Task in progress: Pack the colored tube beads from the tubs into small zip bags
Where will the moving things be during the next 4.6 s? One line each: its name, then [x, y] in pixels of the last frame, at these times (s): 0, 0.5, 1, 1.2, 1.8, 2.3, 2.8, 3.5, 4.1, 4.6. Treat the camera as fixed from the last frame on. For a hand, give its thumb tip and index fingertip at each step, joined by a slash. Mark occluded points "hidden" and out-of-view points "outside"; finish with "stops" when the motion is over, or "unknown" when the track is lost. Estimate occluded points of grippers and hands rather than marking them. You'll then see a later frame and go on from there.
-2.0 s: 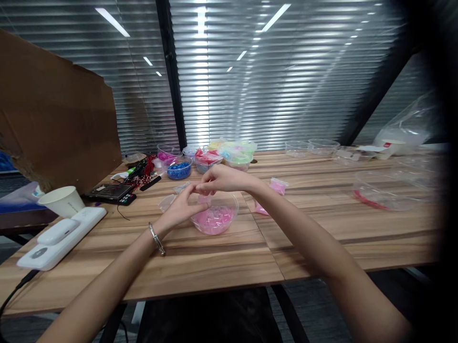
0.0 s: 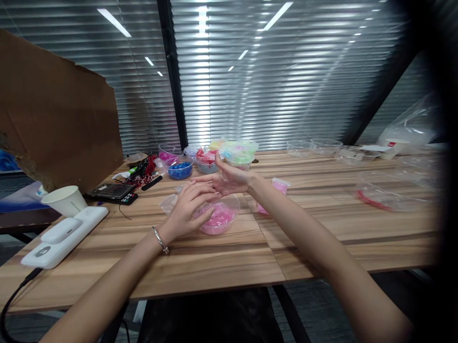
left hand: [214, 208]/[222, 196] [218, 221]/[227, 196] [222, 224]/[228, 204] [218, 218]/[227, 201] [218, 215]/[226, 202] [220, 216]/[224, 208] [220, 219]/[229, 200] [216, 214]/[227, 196] stops

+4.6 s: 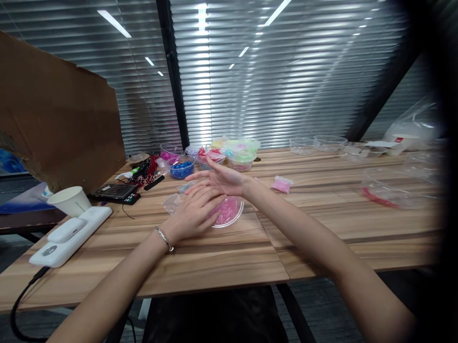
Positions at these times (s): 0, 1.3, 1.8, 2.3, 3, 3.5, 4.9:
left hand: [219, 213]/[230, 197] [201, 197]/[208, 192] [198, 191]/[202, 188] [198, 190]/[202, 188] [200, 190]/[203, 188] [199, 191]/[203, 189] [208, 197]/[209, 200]
right hand: [206, 158]/[187, 180] [206, 182]/[196, 183] [209, 192]/[198, 188] [206, 183]/[198, 189] [213, 194]/[199, 188] [210, 192]/[200, 188] [206, 184]/[209, 183]

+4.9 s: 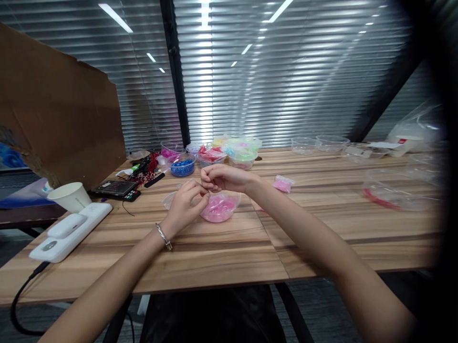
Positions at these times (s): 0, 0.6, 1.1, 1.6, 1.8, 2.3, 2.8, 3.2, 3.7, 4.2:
left hand: [208, 195]/[209, 198] [206, 191]/[205, 192] [198, 188]/[201, 184] [189, 180]/[190, 179] [187, 179]/[189, 179] [186, 179]/[187, 181] [192, 182]/[194, 180] [194, 183]/[196, 179] [190, 182]/[191, 184] [189, 184]/[188, 186]
right hand: [206, 182]/[210, 181] [206, 182]/[210, 181] [205, 178]/[205, 176] [203, 174]/[196, 168] [203, 174]/[196, 168] [201, 175]/[195, 170] [203, 177]/[200, 172] [201, 177]/[198, 172] [200, 178]/[196, 174] [199, 180]/[194, 176]

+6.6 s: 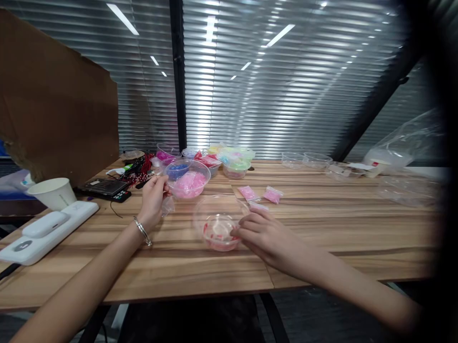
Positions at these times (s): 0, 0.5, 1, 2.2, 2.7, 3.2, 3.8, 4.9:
clear tub of pink beads: [188, 181] [169, 176] [143, 176] [163, 185] stops
clear tub of red beads: [222, 225] [197, 235] stops
zip bag of pink beads: [273, 195] [273, 195] [273, 195] [275, 195] hidden hidden [203, 184] [201, 185]
zip bag of pink beads: [248, 193] [248, 193] [248, 193] [246, 195] [224, 192] [190, 190] [188, 189] hidden
zip bag of pink beads: [259, 209] [259, 209] [259, 209] hidden hidden hidden [206, 198] [204, 198]
empty clear zip bag: [167, 205] [167, 205] [167, 205] [165, 210] [154, 210] [167, 198] [184, 184] [200, 193]
left hand: [170, 177]/[166, 185] [154, 173]/[152, 181] [134, 177]/[134, 181] [177, 205]/[171, 203] [167, 208]/[169, 203] unknown
right hand: [248, 238]/[235, 241] [214, 276]/[198, 241] [225, 222]/[214, 205] [241, 204]/[240, 188] [227, 198]/[230, 187] [198, 184]/[199, 174] [215, 181]/[208, 178] [210, 192]/[210, 186]

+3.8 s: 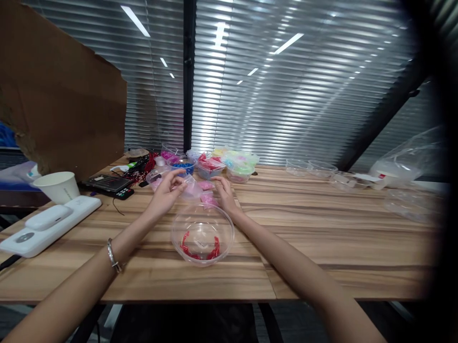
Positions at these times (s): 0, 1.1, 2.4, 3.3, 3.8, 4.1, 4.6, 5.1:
empty clear zip bag: [188, 184] [203, 194] stops
left hand: [188, 184]/[186, 172] [198, 198]/[199, 192] [196, 197]/[195, 184] [198, 199]/[198, 186] [195, 197]/[194, 184] [196, 195]/[196, 184] [198, 198]/[197, 184] [198, 199]/[197, 184]
right hand: [218, 183]/[212, 180] [213, 194]/[213, 188] [216, 192]/[218, 185] [217, 189]/[217, 192] [213, 192]/[214, 197] [214, 191]/[213, 194] [221, 186]/[221, 198] [218, 188]/[219, 196]

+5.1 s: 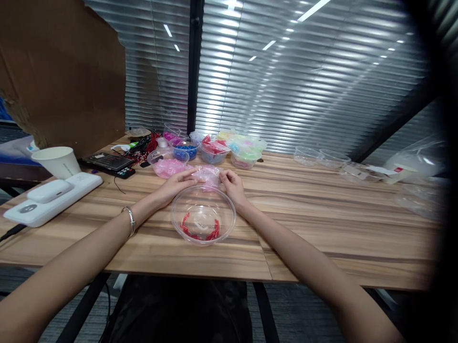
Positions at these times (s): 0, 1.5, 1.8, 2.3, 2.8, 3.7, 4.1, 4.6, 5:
clear tub of red beads: [203, 216] [203, 216] [203, 216] [203, 216] [203, 216] [218, 221] [225, 223] [228, 232] [228, 225]
empty clear zip bag: [208, 176] [203, 182] [204, 182] [208, 176] [215, 179] [237, 186] [239, 187] [241, 186] [247, 181]
left hand: [200, 182]/[200, 167] [202, 191]/[209, 189] [204, 192]/[210, 190] [201, 169]/[206, 171] [184, 245]/[206, 236] unknown
right hand: [221, 172]/[222, 181] [207, 185]/[201, 179] [204, 190]/[201, 178] [214, 178]/[213, 169] [215, 177]/[214, 169] [251, 178]/[261, 163] [250, 178]/[257, 162] [250, 180]/[258, 164] [259, 177]/[267, 161]

